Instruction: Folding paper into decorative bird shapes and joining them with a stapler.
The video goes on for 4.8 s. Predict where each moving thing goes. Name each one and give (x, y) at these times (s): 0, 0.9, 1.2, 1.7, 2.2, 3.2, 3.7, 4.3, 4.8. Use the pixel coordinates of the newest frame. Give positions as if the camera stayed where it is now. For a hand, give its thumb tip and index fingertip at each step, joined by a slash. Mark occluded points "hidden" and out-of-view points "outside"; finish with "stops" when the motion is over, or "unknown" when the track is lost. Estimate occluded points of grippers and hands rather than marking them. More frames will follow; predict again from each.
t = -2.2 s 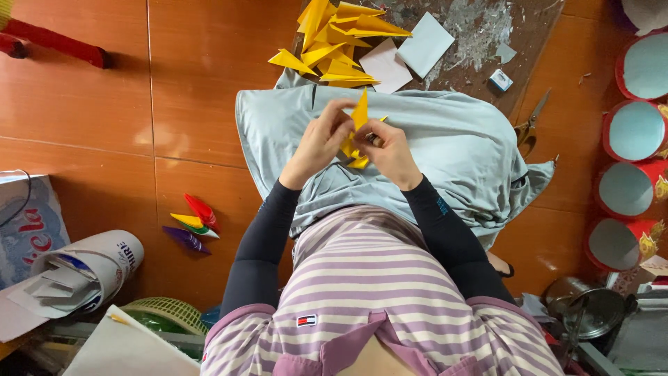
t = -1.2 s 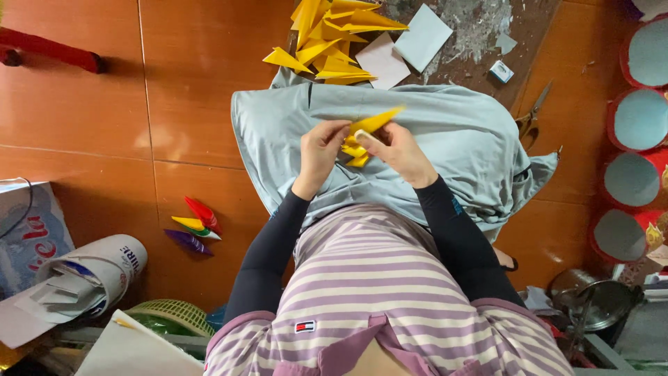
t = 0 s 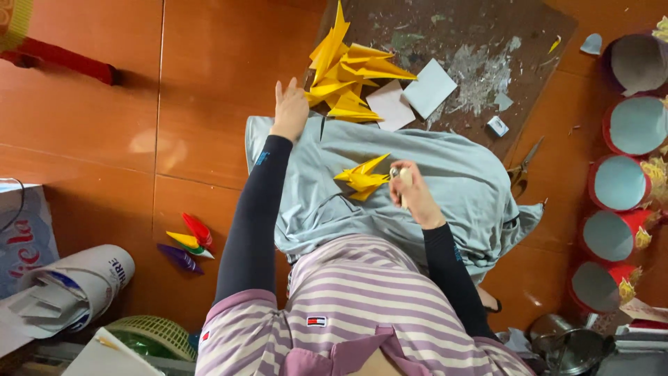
small white stapler: (402, 182) (375, 184) (380, 186) (378, 190) (373, 169) (367, 175) (374, 181) (402, 183) (366, 172)
folded yellow paper piece: (312, 97) (361, 155) (365, 151) (353, 160) (365, 145) (375, 159) (361, 163) (361, 163) hidden
folded yellow paper piece: hidden hidden hidden hidden hidden hidden hidden (325, 88) (364, 136)
left hand: (302, 104)/(302, 101) (342, 159)/(344, 156) (342, 154)/(350, 153) (351, 159)/(351, 151) (350, 157)/(351, 136) (348, 165)/(350, 158) (343, 186)/(349, 175) (322, 102)/(319, 93) (345, 151)/(345, 143)
right hand: (401, 171)/(393, 165) (366, 156)/(366, 152) (383, 150)/(376, 146) (362, 167)/(364, 163) (355, 171)/(354, 166) (363, 170)/(361, 164) (369, 180)/(368, 180) (394, 167)/(396, 162) (358, 164)/(346, 151)

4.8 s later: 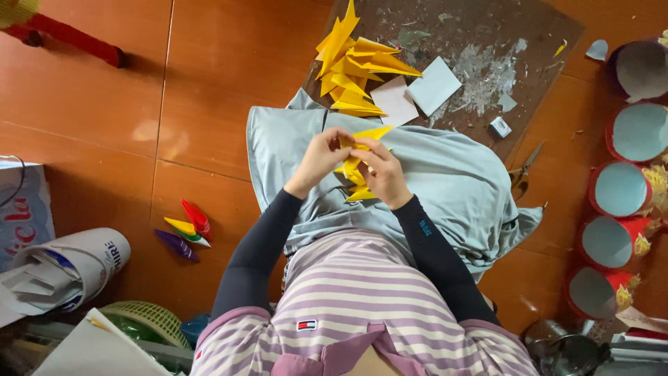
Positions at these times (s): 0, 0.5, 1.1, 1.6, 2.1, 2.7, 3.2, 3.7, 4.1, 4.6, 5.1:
small white stapler: (371, 170) (382, 185) (384, 185) (379, 171) (398, 164) (373, 165) (386, 176) (402, 159) (394, 159) (383, 167) (386, 170)
folded yellow paper piece: (369, 135) (371, 150) (363, 166) (368, 142) (373, 137) (385, 152) (369, 155) (369, 155) (369, 155) hidden hidden
folded yellow paper piece: hidden hidden hidden hidden hidden hidden hidden (347, 72) (371, 110) (360, 139) (371, 140)
left hand: (350, 149)/(351, 141) (351, 157)/(355, 156) (354, 157)/(357, 151) (357, 156)/(361, 136) (353, 152)/(357, 155) (354, 162)/(362, 150) (345, 188)/(350, 181) (344, 91)/(345, 82) (352, 128)/(355, 123) (361, 151)/(360, 139) (358, 145)/(357, 142)
right hand: (362, 162)/(352, 149) (383, 150)/(379, 147) (374, 159)/(375, 157) (360, 170)/(359, 166) (374, 158)/(384, 135) (369, 168)/(365, 161) (384, 177)/(384, 182) (411, 152)/(398, 145) (383, 156)/(386, 147) (370, 143)/(369, 142) (383, 140)/(382, 135)

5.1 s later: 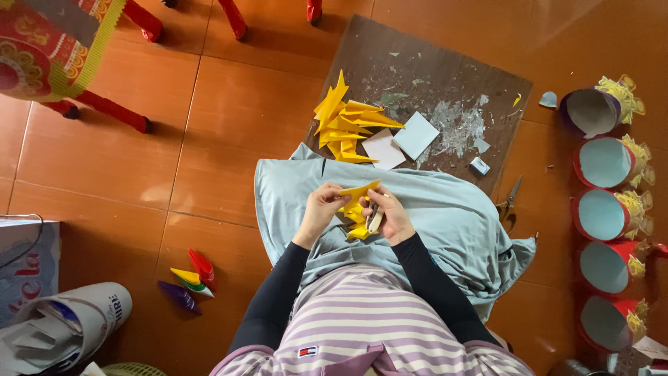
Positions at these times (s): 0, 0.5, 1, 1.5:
folded yellow paper piece: (358, 191) (360, 191) (350, 204) (346, 194)
right hand: (369, 191)/(368, 186) (377, 190)/(371, 183) (360, 203)/(360, 200) (347, 216)/(345, 212)

